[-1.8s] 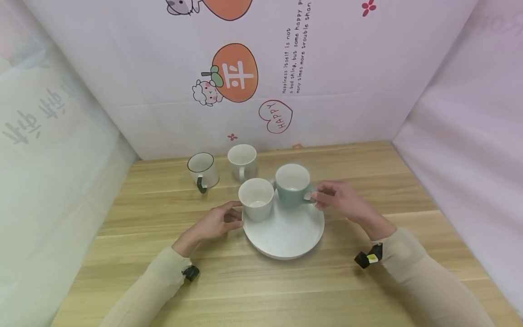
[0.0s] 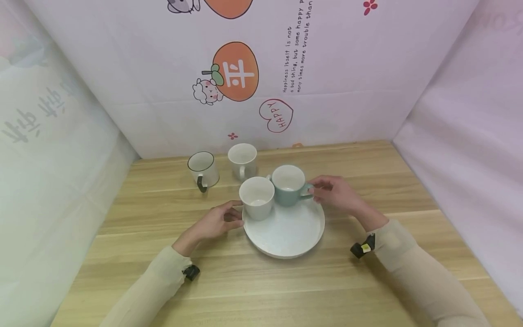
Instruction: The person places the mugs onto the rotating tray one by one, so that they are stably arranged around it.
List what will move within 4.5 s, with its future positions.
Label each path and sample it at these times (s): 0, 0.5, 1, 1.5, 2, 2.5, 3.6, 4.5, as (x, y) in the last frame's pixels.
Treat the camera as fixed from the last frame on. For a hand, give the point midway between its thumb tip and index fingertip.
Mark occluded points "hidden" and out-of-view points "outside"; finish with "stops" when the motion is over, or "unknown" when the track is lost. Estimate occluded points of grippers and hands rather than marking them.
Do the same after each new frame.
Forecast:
right hand: (314, 189) (314, 184) (315, 182) (314, 179) (316, 181) (320, 183) (325, 194) (322, 198)

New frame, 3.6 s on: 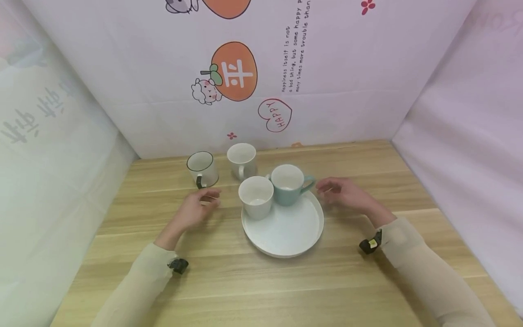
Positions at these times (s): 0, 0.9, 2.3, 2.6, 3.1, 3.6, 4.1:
left hand: (224, 197) (203, 188) (204, 182) stops
right hand: (324, 193) (321, 197) (322, 201) stops

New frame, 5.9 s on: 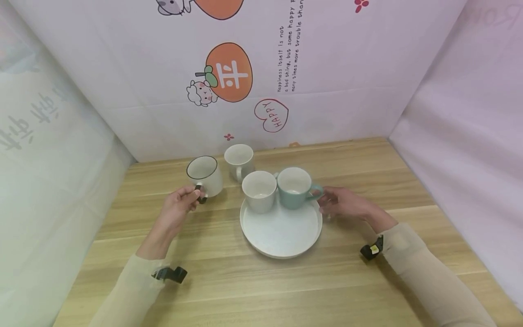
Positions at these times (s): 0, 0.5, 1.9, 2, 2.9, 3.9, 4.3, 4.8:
white mug with black rim and handle: (205, 177) (208, 177) (241, 179) (243, 180) (276, 188) (297, 208) (299, 215) (302, 220)
left hand: (206, 192) (207, 195) (236, 203) (238, 203) (266, 212) (286, 232) (289, 237) (292, 240)

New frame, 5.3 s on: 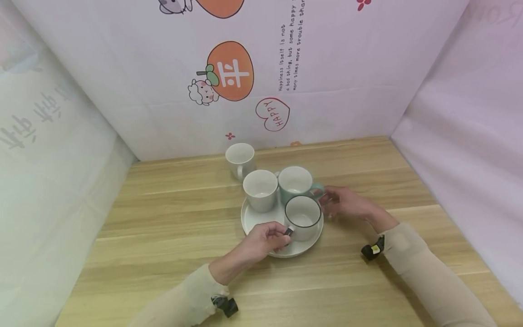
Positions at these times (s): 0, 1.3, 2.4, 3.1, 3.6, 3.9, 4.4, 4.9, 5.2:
left hand: (295, 239) (303, 247) (296, 236) (267, 214) (252, 204) (246, 200) (236, 188) (235, 182) (237, 179)

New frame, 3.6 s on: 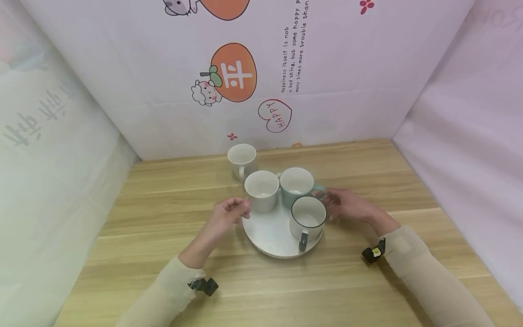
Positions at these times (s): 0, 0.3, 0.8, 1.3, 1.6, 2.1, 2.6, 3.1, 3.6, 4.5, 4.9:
left hand: (254, 205) (248, 200) (238, 188) (237, 182) (238, 179) (245, 176) (248, 175) (242, 176) stops

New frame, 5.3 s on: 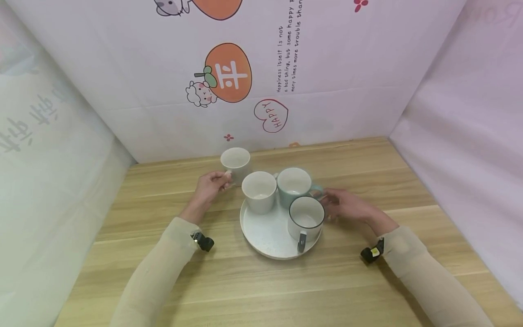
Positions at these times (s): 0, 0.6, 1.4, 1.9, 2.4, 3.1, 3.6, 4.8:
plain white mug: (236, 165) (233, 167) (226, 168) (224, 168) (224, 170) (220, 174) (223, 180) (260, 199)
left hand: (236, 176) (232, 178) (224, 182) (221, 184) (217, 187) (210, 194) (211, 203) (242, 222)

